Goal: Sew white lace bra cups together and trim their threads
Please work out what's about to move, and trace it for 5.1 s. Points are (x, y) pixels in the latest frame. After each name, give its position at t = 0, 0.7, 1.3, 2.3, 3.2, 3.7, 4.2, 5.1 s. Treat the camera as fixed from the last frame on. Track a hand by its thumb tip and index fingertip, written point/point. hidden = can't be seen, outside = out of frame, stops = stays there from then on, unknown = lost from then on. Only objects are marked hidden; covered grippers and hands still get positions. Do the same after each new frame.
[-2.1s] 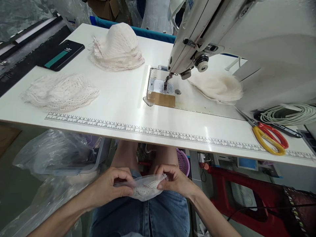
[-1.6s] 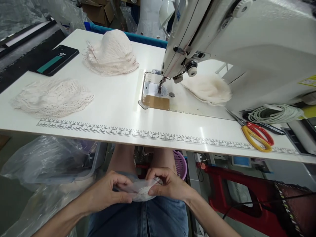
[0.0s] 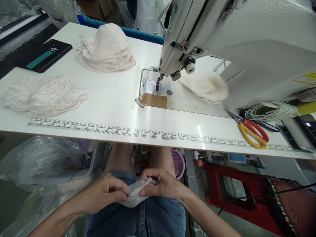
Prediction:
white lace bra cup: (135, 193) (137, 189) (139, 188) (141, 191) (136, 197) (137, 195) (139, 203) (155, 197)
left hand: (129, 199)/(133, 207) (135, 192)/(130, 202) (139, 194)/(130, 201) (138, 192)/(130, 203) (136, 197)/(123, 204) (144, 195)/(137, 198) (150, 198)/(138, 206) unknown
right hand: (140, 197)/(143, 190) (141, 197)/(143, 190) (140, 199)/(144, 192) (141, 205)/(142, 190) (139, 193)/(143, 194) (140, 189)/(144, 192) (144, 201)/(149, 197) (159, 206)/(167, 206)

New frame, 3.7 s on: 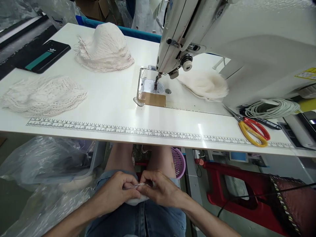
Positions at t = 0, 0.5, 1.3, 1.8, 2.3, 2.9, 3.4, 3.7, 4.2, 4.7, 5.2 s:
white lace bra cup: (136, 194) (138, 201) (154, 196) (159, 190) (152, 191) (146, 194) (146, 194) (146, 192) stops
red and yellow handled scissors: (247, 126) (247, 126) (247, 126) (251, 125) (227, 188) (179, 202) (177, 201) (175, 199) stops
left hand: (143, 193)/(136, 197) (148, 196)/(137, 204) unknown
right hand: (139, 188)/(143, 191) (142, 200)/(148, 195) (158, 205)/(166, 204) (256, 133)/(251, 128) (220, 192)/(219, 172) (176, 214)/(174, 193) (176, 211)/(173, 194) (172, 213)/(171, 191) (170, 219)/(172, 198) (168, 211)/(171, 193) (170, 217)/(173, 198)

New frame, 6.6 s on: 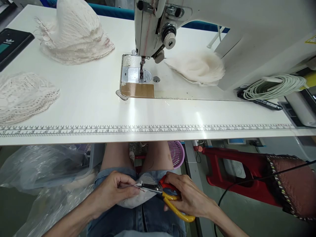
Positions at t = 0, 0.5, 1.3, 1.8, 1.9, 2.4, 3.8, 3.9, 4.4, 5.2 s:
white lace bra cup: (141, 192) (140, 193) (140, 193) (140, 194) (140, 194) (141, 193) (137, 189) (137, 190) (135, 191) (134, 191)
red and yellow handled scissors: (166, 193) (166, 194) (166, 192) (167, 194) (167, 194) (167, 193) (231, 112) stops
left hand: (143, 189)/(139, 197) (143, 189)/(142, 194) (143, 189)/(142, 192) (142, 193)/(141, 196) (142, 192)/(141, 196) (143, 190)/(142, 194) (138, 188)/(140, 184) (140, 188)/(140, 185) (136, 191)/(136, 193) (134, 190)/(135, 195)
right hand: (161, 208)/(166, 191) (161, 211)/(168, 193) (160, 201)/(164, 188) (162, 210)/(166, 190) (162, 210)/(166, 190) (162, 209)/(166, 189) (242, 117)/(235, 112) (233, 127)/(225, 120) (136, 197)/(143, 190) (133, 201)/(135, 188)

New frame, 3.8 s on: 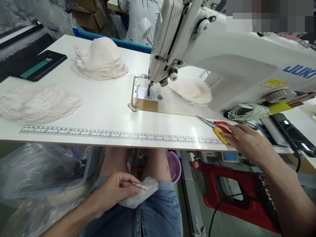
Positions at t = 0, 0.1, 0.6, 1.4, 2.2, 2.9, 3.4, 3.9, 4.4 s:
left hand: (144, 189)/(143, 188) (145, 189)/(143, 190) (142, 192)/(139, 196) (138, 192)/(139, 198) (138, 194)/(137, 198) (139, 195)/(137, 199) (134, 202)/(136, 205) (136, 207)/(136, 206) (144, 198)/(139, 202)
right hand: (227, 133)/(222, 129) (220, 140)/(215, 134) (141, 198)/(146, 194) (140, 200)/(139, 191) (139, 202)/(141, 193) (141, 201)/(141, 194) (142, 195)/(145, 193) (141, 198)/(144, 196) (144, 193)/(146, 196)

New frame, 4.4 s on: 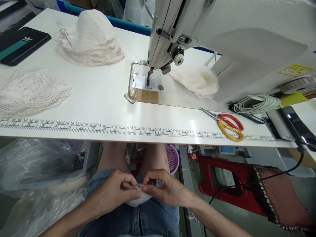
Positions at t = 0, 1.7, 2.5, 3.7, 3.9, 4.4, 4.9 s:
white lace bra cup: (138, 194) (148, 202) (145, 202) (145, 208) stops
red and yellow handled scissors: (224, 123) (225, 124) (219, 154) (175, 203) stops
left hand: (142, 193)/(137, 197) (151, 205)/(148, 205) (146, 204)/(146, 206) (145, 211)/(143, 216) (145, 211)/(140, 218) (145, 208)/(141, 215) (146, 210)/(138, 218)
right hand: (142, 190)/(143, 191) (229, 128)/(229, 121) (220, 161)/(221, 149) (181, 211)/(174, 194) (181, 208)/(174, 194) (181, 206)/(179, 196) (182, 212)/(177, 197)

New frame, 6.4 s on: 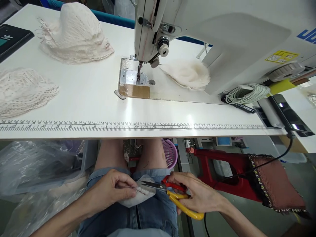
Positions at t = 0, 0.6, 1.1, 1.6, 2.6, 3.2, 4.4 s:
white lace bra cup: (139, 192) (139, 192) (138, 192) (138, 191) (138, 190) (139, 189) (134, 187)
red and yellow handled scissors: (171, 192) (174, 193) (168, 194) (169, 192) (168, 194) (168, 193) (206, 120)
left hand: (140, 192)/(139, 194) (140, 191)/(139, 194) (138, 193)/(136, 196) (140, 191)/(138, 195) (139, 189)/(139, 194) (139, 190)/(139, 193) (132, 190)/(132, 194)
right hand: (179, 201)/(168, 186) (180, 199)/(172, 187) (176, 202)/(166, 185) (176, 200)/(168, 185) (175, 200)/(166, 185) (170, 199)/(167, 187) (137, 208)/(138, 183)

